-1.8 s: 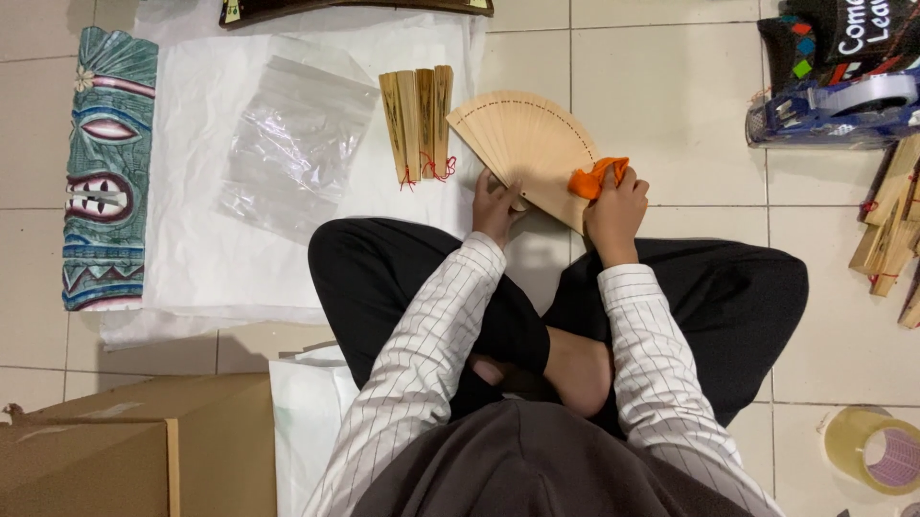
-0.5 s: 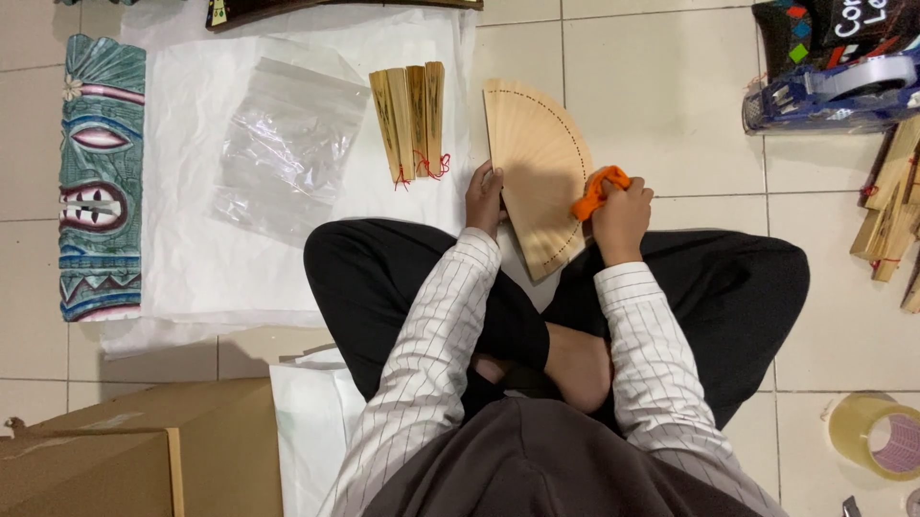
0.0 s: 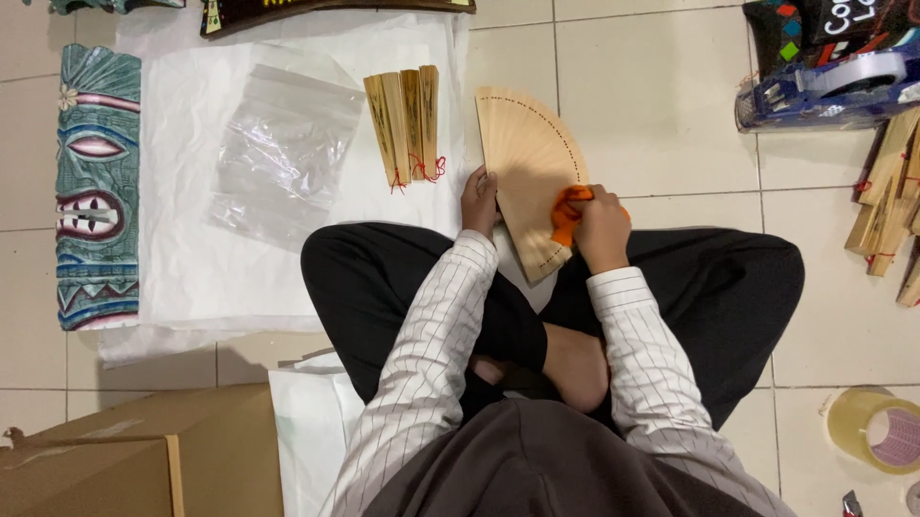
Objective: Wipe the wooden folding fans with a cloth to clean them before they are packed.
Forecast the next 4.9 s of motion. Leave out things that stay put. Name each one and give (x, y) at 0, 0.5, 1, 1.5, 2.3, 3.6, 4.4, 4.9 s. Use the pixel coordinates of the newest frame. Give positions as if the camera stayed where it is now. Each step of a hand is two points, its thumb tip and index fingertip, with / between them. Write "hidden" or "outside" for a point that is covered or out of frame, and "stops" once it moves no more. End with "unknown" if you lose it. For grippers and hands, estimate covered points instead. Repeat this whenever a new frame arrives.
wooden folding fan with butterfly print: (530, 175) (535, 168) (533, 175) (541, 169) (525, 158) (542, 206) (552, 204) (550, 200)
orange cloth: (572, 211) (541, 192) (608, 182) (556, 192) (611, 180) (559, 170) (540, 187) (604, 143)
left hand: (489, 174)/(484, 167) (496, 176)/(492, 168) (498, 173)/(487, 165) (507, 179)/(498, 166) (484, 163)/(472, 151) (514, 185)/(507, 169) stops
right hand: (586, 218)/(576, 204) (542, 198)/(528, 176) (609, 192)/(610, 167) (558, 201)/(542, 186) (620, 196)/(608, 177) (565, 175)/(569, 159) (521, 196)/(523, 183) (588, 151)/(591, 127)

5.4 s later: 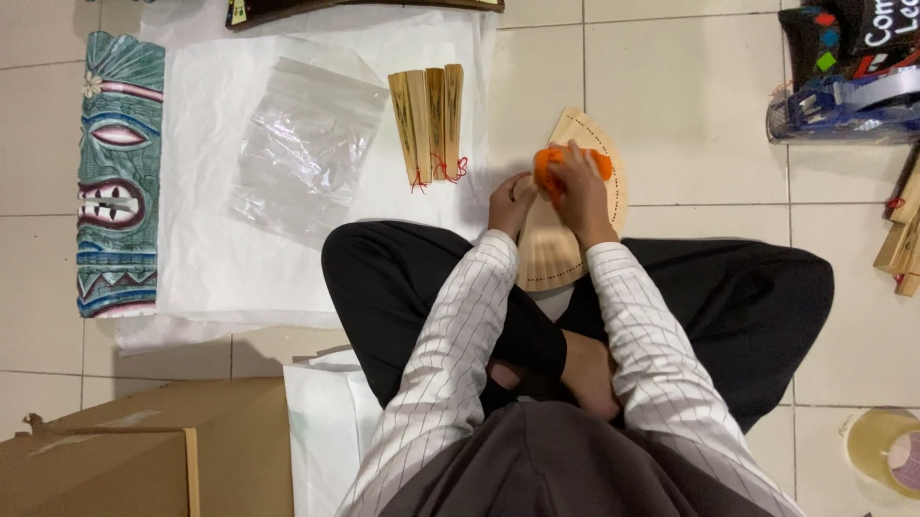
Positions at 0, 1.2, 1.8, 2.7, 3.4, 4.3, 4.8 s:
wooden folding fan with butterfly print: (563, 210) (570, 221) (577, 179) (548, 145) stops
orange cloth: (566, 168) (568, 132) (659, 129) (619, 155) (582, 183) (556, 200) (560, 190)
left hand: (536, 182)/(528, 170) (538, 190)/(531, 177) (539, 178)/(517, 155) (553, 186)/(550, 172) (559, 193)/(558, 168) (553, 198)/(555, 168) (554, 195)/(543, 162)
right hand: (546, 185)/(545, 166) (571, 139)/(558, 130) (674, 146)/(671, 130) (624, 152)/(625, 151) (588, 199)/(575, 189) (563, 213)/(558, 203) (571, 215)/(576, 179)

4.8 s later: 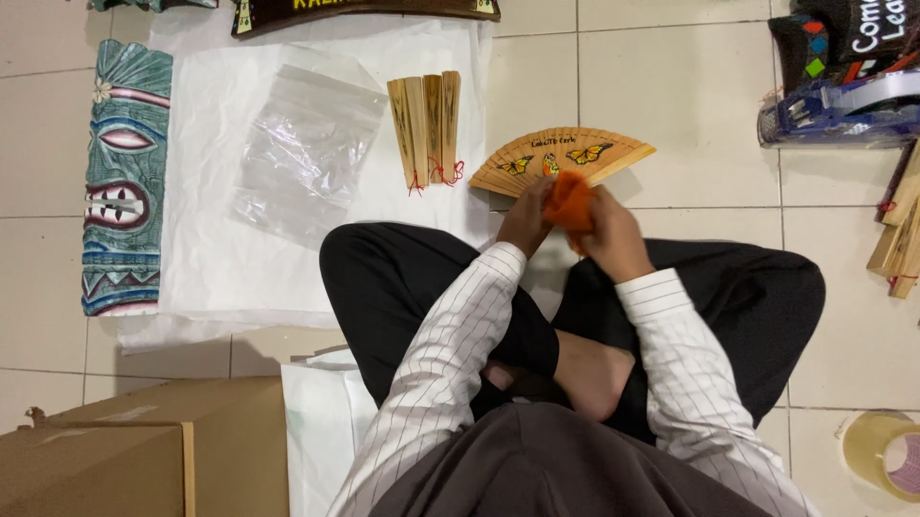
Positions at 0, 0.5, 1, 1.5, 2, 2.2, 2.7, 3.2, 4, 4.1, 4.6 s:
wooden folding fan with butterfly print: (561, 157) (570, 150) (529, 155) (555, 120) (560, 129) (553, 128) (524, 129) (518, 129) (543, 137) (537, 136) (530, 137)
orange cloth: (569, 204) (677, 192) (703, 185) (621, 211) (637, 217) (617, 216) (589, 205) (598, 202) (614, 190) (581, 213) (586, 212)
left hand: (562, 209)/(552, 176) (554, 194)/(540, 171) (486, 179)/(480, 186) (536, 191)/(525, 165) (564, 203)/(536, 167) (565, 204)/(538, 170) (547, 194)/(527, 172) (544, 192)/(530, 177) (547, 198)/(541, 191) (538, 202)/(542, 206) (535, 197)/(526, 188)
right hand: (579, 229)/(585, 194) (671, 178)/(688, 156) (709, 155)/(696, 154) (607, 181)/(607, 179) (603, 184)/(604, 173) (568, 200)/(577, 189) (544, 205)/(565, 200) (569, 198)/(576, 195) (582, 194)/(594, 189) (565, 210)/(573, 209) (562, 216)/(571, 221)

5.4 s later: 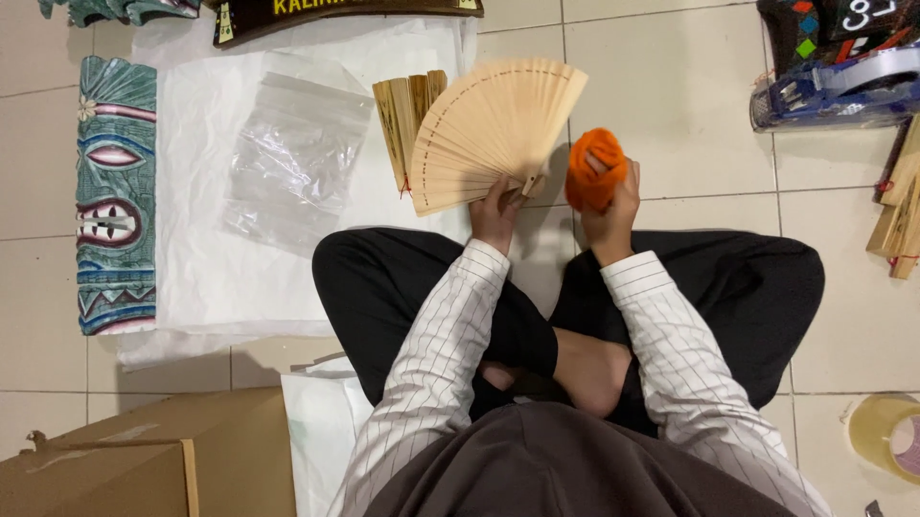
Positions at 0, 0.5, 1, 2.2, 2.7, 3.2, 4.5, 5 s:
wooden folding fan with butterfly print: (493, 129) (491, 130) (509, 136) (510, 138) (613, 123) (544, 149) (502, 144) (511, 144)
orange cloth: (595, 169) (524, 224) (606, 165) (667, 141) stops
left hand: (508, 175)/(508, 174) (502, 171)/(507, 174) (513, 182)/(506, 175) (507, 183)/(501, 172) (563, 216)/(528, 162) (535, 180)/(526, 171) (524, 182)/(508, 162) (524, 191)/(504, 173)
right hand: (580, 181)/(589, 159) (539, 245)/(537, 227) (596, 179)/(610, 154) (606, 162)/(627, 133) (597, 156)/(609, 136) (563, 173)/(567, 150) (623, 142)/(626, 129) (634, 142)/(629, 140)

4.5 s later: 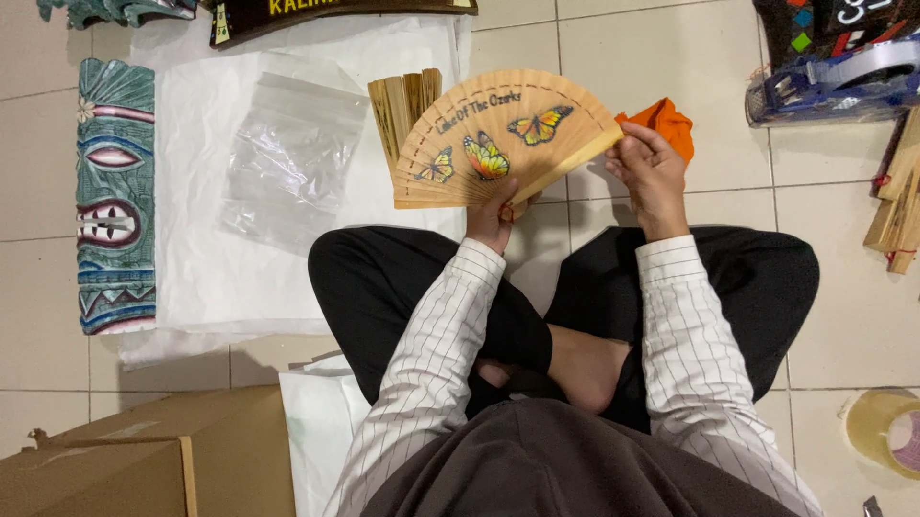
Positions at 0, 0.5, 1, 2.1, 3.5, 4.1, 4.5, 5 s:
wooden folding fan with butterfly print: (500, 141) (510, 141) (521, 145) (534, 151) (511, 141) (525, 146) (529, 149) (533, 150)
left hand: (523, 179)/(507, 159) (523, 189)/(504, 170) (530, 193)/(510, 171) (541, 201)/(525, 181) (519, 185)/(503, 175) (529, 188)/(517, 166) (534, 193)/(521, 167) (546, 200)/(526, 169)
right hand: (623, 138)/(626, 124) (634, 138)/(628, 136) (627, 145)/(637, 139) (619, 146)/(635, 137) (666, 131)/(663, 105) (624, 193)/(628, 146) (621, 185)/(630, 140) (628, 160)/(646, 135)

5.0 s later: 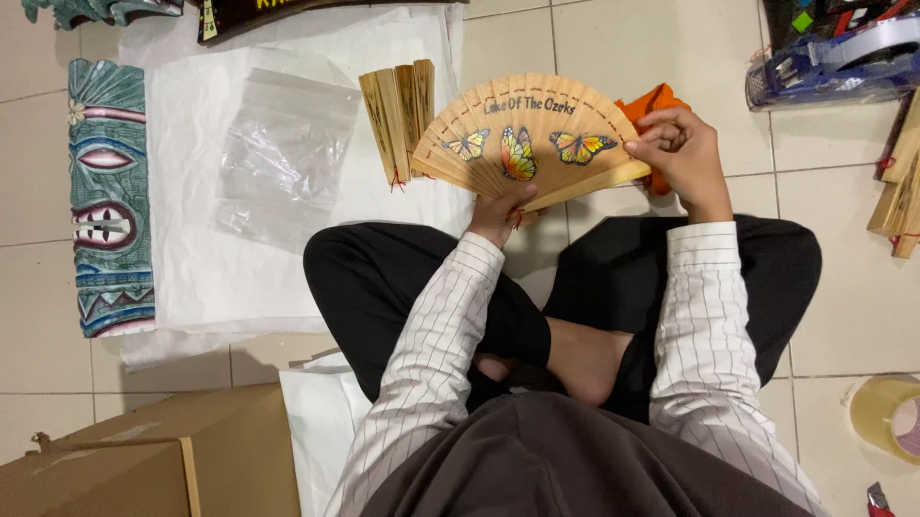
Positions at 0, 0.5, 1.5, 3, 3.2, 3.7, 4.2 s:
left hand: (543, 190)/(523, 158) (528, 181)/(514, 158) (545, 185)/(529, 162) (541, 194)/(525, 166) (542, 190)/(527, 169) (539, 187)/(520, 162) (524, 184)/(505, 157)
right hand: (625, 146)/(643, 120) (613, 180)/(618, 128) (625, 165)/(633, 122) (624, 132)/(634, 118) (615, 138)/(626, 122) (641, 122)/(636, 113) (621, 191)/(621, 128)

